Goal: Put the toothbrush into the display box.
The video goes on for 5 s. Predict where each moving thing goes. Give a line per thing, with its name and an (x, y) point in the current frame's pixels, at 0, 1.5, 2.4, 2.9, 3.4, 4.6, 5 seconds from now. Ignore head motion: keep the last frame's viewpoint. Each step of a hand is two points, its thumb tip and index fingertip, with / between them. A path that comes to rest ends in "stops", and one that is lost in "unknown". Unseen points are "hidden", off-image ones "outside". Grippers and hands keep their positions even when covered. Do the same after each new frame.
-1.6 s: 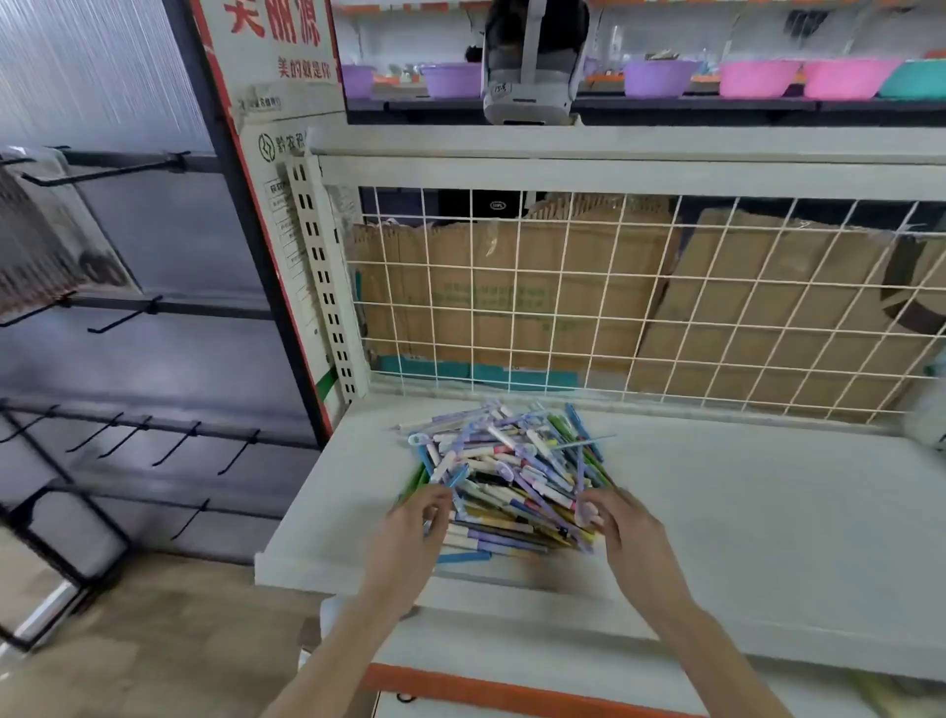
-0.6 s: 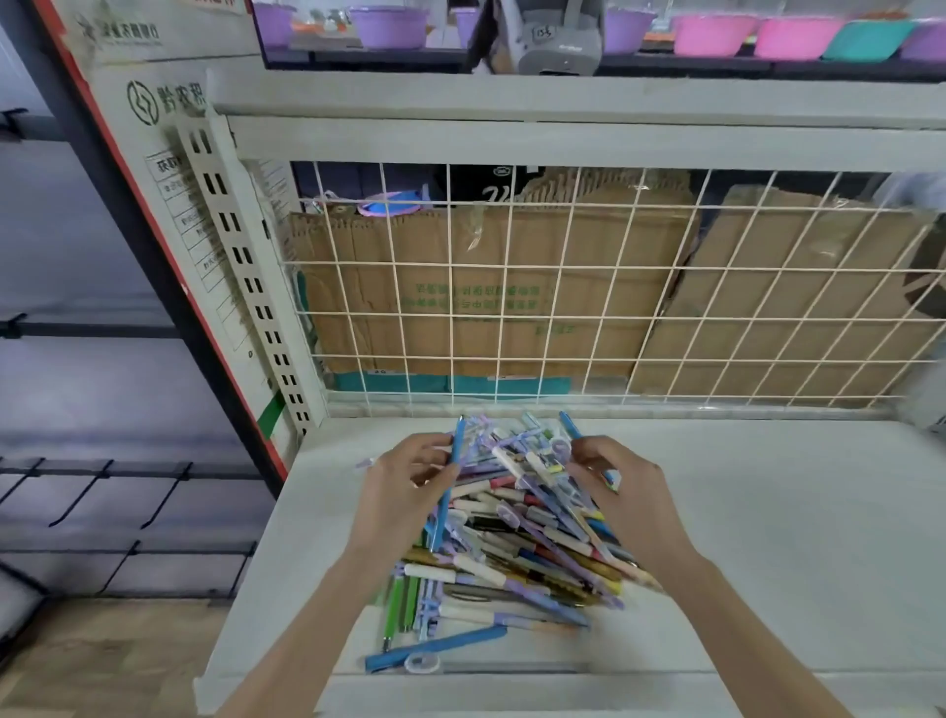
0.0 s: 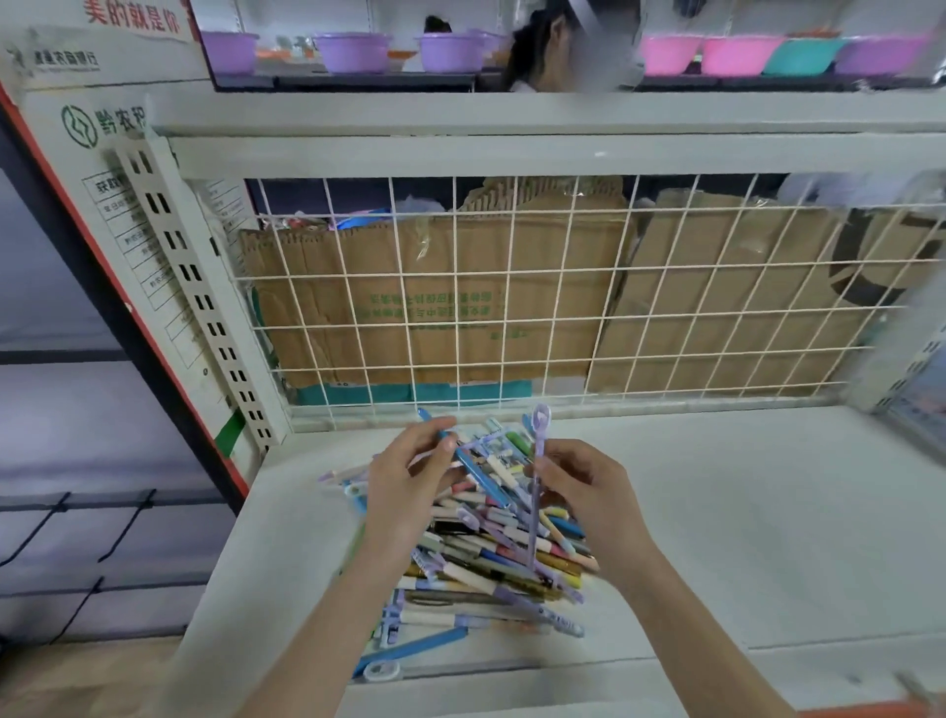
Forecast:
blue pen: (466, 459) outside outside outside outside outside outside
lilac pen with ring top: (535, 486) outside outside outside outside outside outside
left hand: (453, 438)/(458, 421) outside outside outside outside outside outside
right hand: (538, 465)/(530, 455) outside outside outside outside outside outside

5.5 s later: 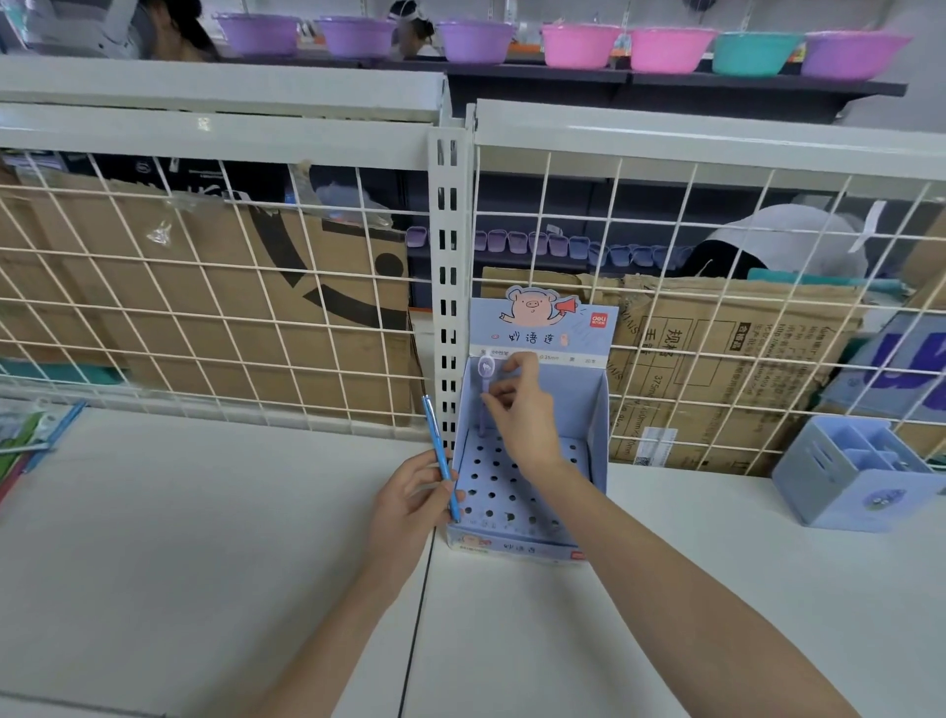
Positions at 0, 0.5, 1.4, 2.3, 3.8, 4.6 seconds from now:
blue pen: (440, 457) (441, 460) (778, 587) outside outside outside
lilac pen with ring top: (483, 397) (479, 401) (525, 427) hidden hidden hidden
left hand: (452, 483)/(452, 458) (449, 486)/(449, 458) (798, 641)/(813, 608) outside outside outside
right hand: (489, 396)/(502, 371) (491, 412)/(496, 393) (798, 698)/(814, 695) outside outside outside

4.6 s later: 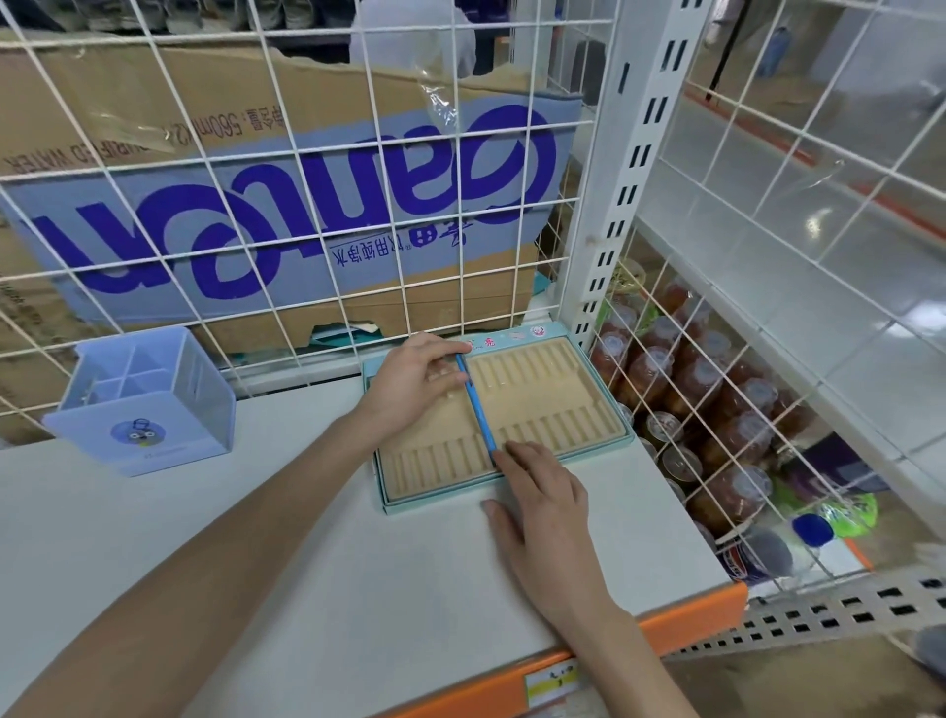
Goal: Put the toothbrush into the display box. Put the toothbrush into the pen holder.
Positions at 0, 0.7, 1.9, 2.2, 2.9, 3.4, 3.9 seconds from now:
left hand: (464, 373)/(469, 346) (459, 383)/(459, 379) (460, 383)/(458, 383) (438, 385)/(449, 368) outside unknown
right hand: (492, 498)/(493, 454) (493, 498)/(492, 455) (493, 500)/(492, 457) (484, 509)/(491, 452) outside unknown

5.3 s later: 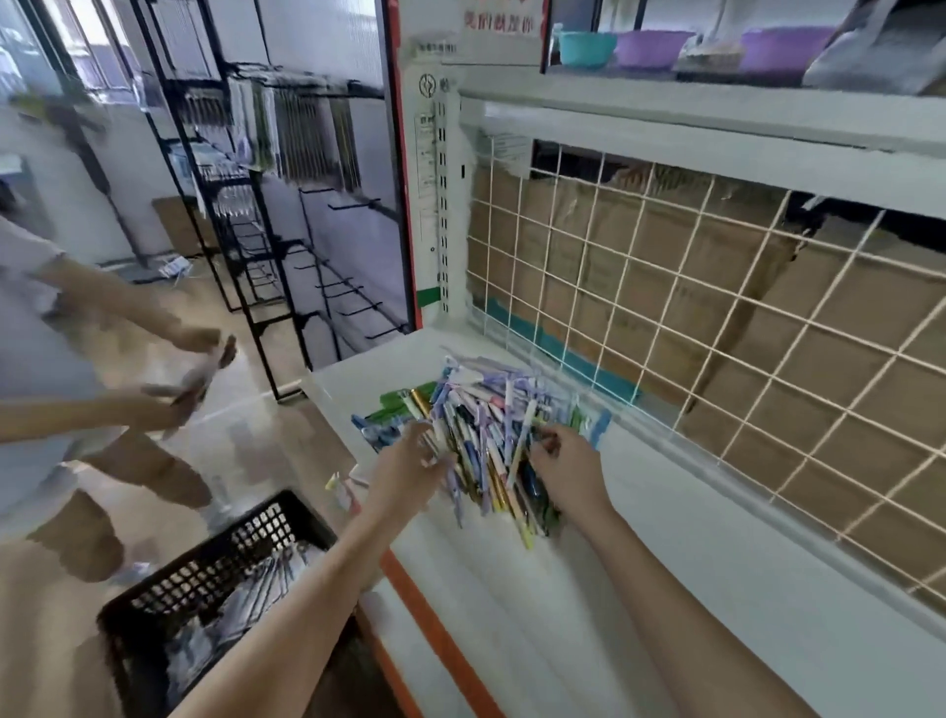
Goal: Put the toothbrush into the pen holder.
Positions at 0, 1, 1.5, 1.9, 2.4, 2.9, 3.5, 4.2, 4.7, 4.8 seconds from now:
white and purple pen with bunny ears: hidden (528, 440) (849, 671) outside hidden hidden hidden hidden hidden hidden
white and brown pen with blue top: hidden (593, 452) outside hidden hidden hidden hidden hidden hidden hidden
left hand: (451, 451)/(430, 423) (533, 426)/(539, 401) (848, 641)/(884, 619) outside unknown
right hand: (534, 442)/(537, 424) (589, 446)/(591, 433) outside unknown

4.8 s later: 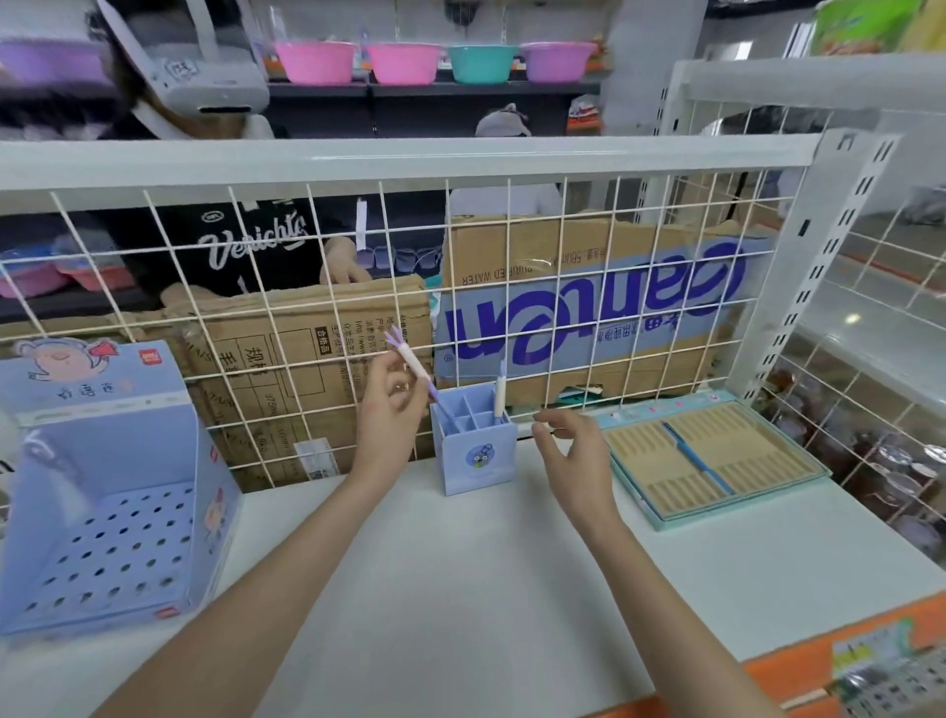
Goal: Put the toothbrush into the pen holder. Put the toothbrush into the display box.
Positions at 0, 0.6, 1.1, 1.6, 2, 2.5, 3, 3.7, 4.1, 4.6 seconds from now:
white and purple pen with bunny ears: (426, 382) (452, 422) stops
left hand: (425, 378)/(413, 355) (449, 431)/(448, 412) (412, 500)/(408, 458) outside outside unknown
right hand: (536, 426)/(532, 419) (527, 455)/(517, 444) (455, 499)/(442, 490) outside/(68, 654) outside outside outside outside outside outside

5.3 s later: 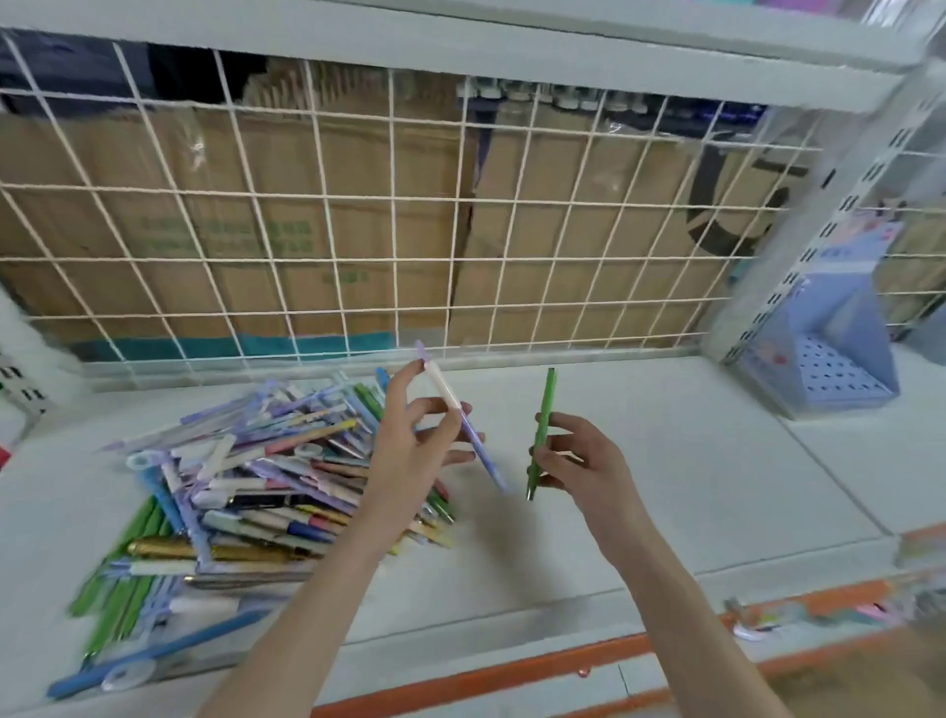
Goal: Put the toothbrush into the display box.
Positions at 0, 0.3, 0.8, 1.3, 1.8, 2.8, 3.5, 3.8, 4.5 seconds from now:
white and purple pen with bunny ears: (460, 417) (571, 435) (930, 459) outside outside outside outside stops
green pen: (541, 434) (657, 455) outside outside outside outside outside outside outside
left hand: (459, 410)/(436, 360) (580, 426)/(565, 377) outside outside outside outside outside outside outside
right hand: (537, 454)/(534, 422) (648, 474)/(654, 446) outside outside outside outside outside outside outside

